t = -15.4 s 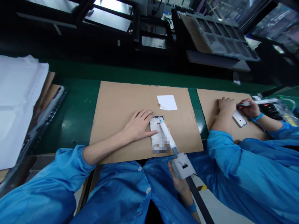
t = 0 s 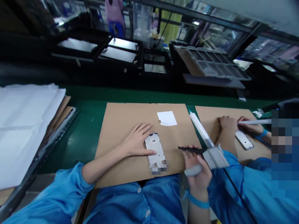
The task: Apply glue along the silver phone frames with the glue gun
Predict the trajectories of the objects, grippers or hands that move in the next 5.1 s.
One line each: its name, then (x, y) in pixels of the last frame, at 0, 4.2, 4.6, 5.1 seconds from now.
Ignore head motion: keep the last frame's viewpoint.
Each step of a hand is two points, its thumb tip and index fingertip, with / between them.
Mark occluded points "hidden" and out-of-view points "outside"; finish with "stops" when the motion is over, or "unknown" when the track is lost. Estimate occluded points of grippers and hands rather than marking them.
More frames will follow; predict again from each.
grey glue gun with white tube: (211, 152) (178, 186) (179, 183) (179, 183)
left hand: (156, 155)/(155, 132) (153, 143)/(151, 131) (154, 146)/(153, 133) (154, 145)/(154, 133)
right hand: (196, 149)/(194, 146) (240, 115)/(246, 119) (238, 119)/(245, 122) (234, 122)/(244, 123)

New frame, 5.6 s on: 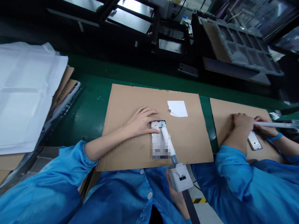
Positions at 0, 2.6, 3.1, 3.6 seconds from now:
grey glue gun with white tube: (177, 167) hidden (171, 163) (172, 164)

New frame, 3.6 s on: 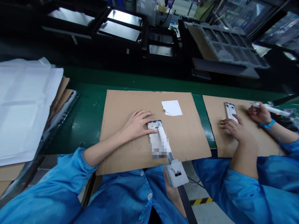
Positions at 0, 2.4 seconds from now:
silver phone frame: (156, 139) (137, 107)
left hand: (156, 132)/(155, 120) (134, 105)/(125, 84)

